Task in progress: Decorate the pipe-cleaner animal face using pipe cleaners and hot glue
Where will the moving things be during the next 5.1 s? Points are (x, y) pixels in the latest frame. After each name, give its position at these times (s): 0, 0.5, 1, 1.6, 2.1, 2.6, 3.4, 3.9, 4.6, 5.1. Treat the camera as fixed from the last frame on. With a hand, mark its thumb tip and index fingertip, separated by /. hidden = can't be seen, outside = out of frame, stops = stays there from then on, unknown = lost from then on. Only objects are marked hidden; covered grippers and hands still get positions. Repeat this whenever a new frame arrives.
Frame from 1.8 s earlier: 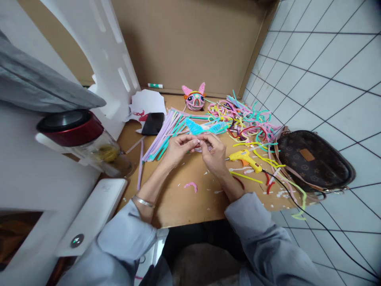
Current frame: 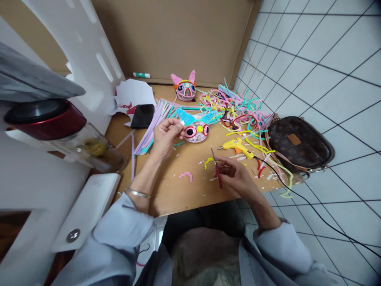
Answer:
red-handled scissors: (217, 168) (196, 144) (189, 142) (193, 142) (199, 144) (201, 144) (205, 147) stops
small pale pink pipe-cleaner piece: (182, 124) (177, 119) (173, 116) (182, 121) (188, 126) (190, 126) (193, 129) stops
left hand: (186, 125)/(179, 126) (180, 120)/(173, 122) (176, 118)/(171, 120) (186, 123)/(181, 126) (191, 127)/(186, 132) (193, 127)/(189, 133) (196, 132)/(192, 136) (194, 134)/(191, 138) (197, 133)/(193, 137) (194, 135)/(191, 139)
right hand: (215, 176)/(210, 162) (184, 144)/(184, 132) (178, 144)/(182, 134) (181, 140)/(180, 135) (186, 144)/(185, 138) (191, 143)/(186, 139) (193, 148)/(189, 144) (194, 149)/(190, 145) (194, 149)/(190, 144) (194, 150)/(191, 147)

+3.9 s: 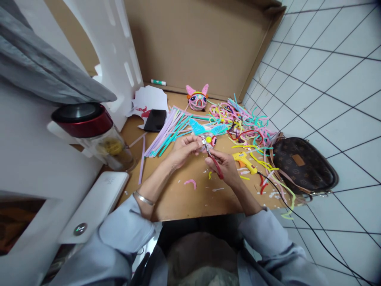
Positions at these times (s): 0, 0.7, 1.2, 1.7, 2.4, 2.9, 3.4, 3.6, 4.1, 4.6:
right hand: (203, 160)/(198, 154) (203, 159)/(198, 153) (203, 161)/(199, 156) (203, 162)/(199, 158) (203, 162)/(200, 158) (203, 161)/(200, 159) (203, 162)/(200, 159) (203, 163)/(201, 160) stops

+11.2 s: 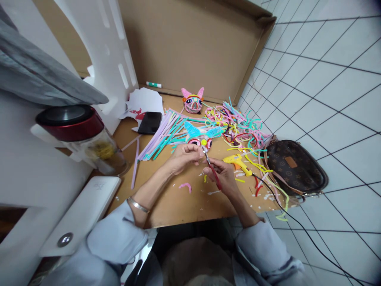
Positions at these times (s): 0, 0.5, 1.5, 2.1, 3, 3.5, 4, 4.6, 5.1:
red-handled scissors: (212, 169) (212, 169) (212, 169) (212, 169) (212, 170) (214, 170) (214, 172) (214, 173) (217, 160)
left hand: (207, 156)/(202, 157) (206, 157)/(200, 157) (208, 156)/(201, 156) (206, 157)/(201, 157) (205, 157)/(200, 156) (203, 159)/(199, 160) (202, 161)/(200, 160) stops
right hand: (201, 170)/(201, 167) (200, 171)/(201, 168) (200, 171)/(201, 167) (200, 171)/(201, 168) (200, 172)/(200, 169) (202, 175)/(203, 171) (202, 176)/(206, 174) (202, 177)/(205, 174) (207, 162)/(209, 151)

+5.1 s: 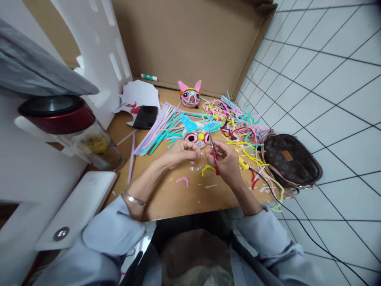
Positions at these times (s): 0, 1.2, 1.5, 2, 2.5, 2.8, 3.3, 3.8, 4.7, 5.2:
red-handled scissors: (214, 154) (219, 146) (216, 149) (215, 153) (223, 144) (221, 145) (220, 146) (217, 152) (214, 173) (199, 172)
small pale pink pipe-cleaner piece: (199, 150) (206, 147) (205, 148) (205, 151) (206, 145) (207, 146) (204, 146) (196, 136) stops
left hand: (199, 158)/(199, 158) (208, 151)/(203, 152) (204, 151)/(202, 153) (204, 156)/(201, 157) (208, 149)/(202, 147) (211, 149)/(205, 151) (209, 148)/(203, 149) (198, 138)/(195, 142) (200, 139)/(197, 141) (197, 139)/(196, 140)
right hand: (204, 156)/(206, 145) (204, 148)/(212, 142) (202, 151)/(210, 143) (203, 154)/(205, 143) (212, 147)/(216, 141) (208, 146)/(214, 141) (208, 146)/(212, 142) (203, 154)/(210, 144) (209, 178)/(208, 169) (204, 178)/(199, 174)

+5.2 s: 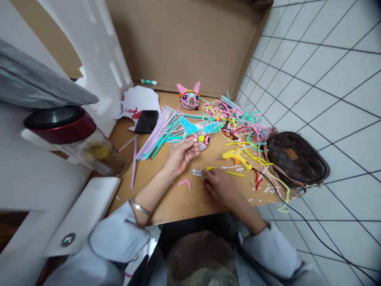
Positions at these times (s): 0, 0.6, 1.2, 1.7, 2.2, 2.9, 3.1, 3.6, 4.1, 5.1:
small pale pink pipe-cleaner piece: (196, 139) (197, 142) (202, 145) (198, 145) (199, 145) (201, 145) (202, 146) (202, 146) (203, 149) (200, 146)
yellow hot glue gun: (237, 156) (237, 156) (237, 156) (237, 156) (237, 156) (237, 156) (237, 156) (237, 156) (232, 155) (229, 127)
left hand: (197, 141)/(196, 142) (201, 144)/(198, 144) (201, 148)/(200, 148) (195, 147)/(197, 146) (197, 147)/(198, 146) (204, 147)/(200, 150) (204, 148)/(201, 150) (205, 147)/(199, 151) (210, 152)/(202, 155) (205, 148)/(197, 151)
right hand: (207, 180)/(202, 175) (209, 181)/(204, 177) (208, 147)/(202, 146) (200, 145)/(196, 146) (200, 145)/(200, 146) (203, 147)/(200, 147) (203, 146)/(199, 147) (208, 145)/(204, 145) (231, 156)/(236, 155) (222, 137)/(233, 129)

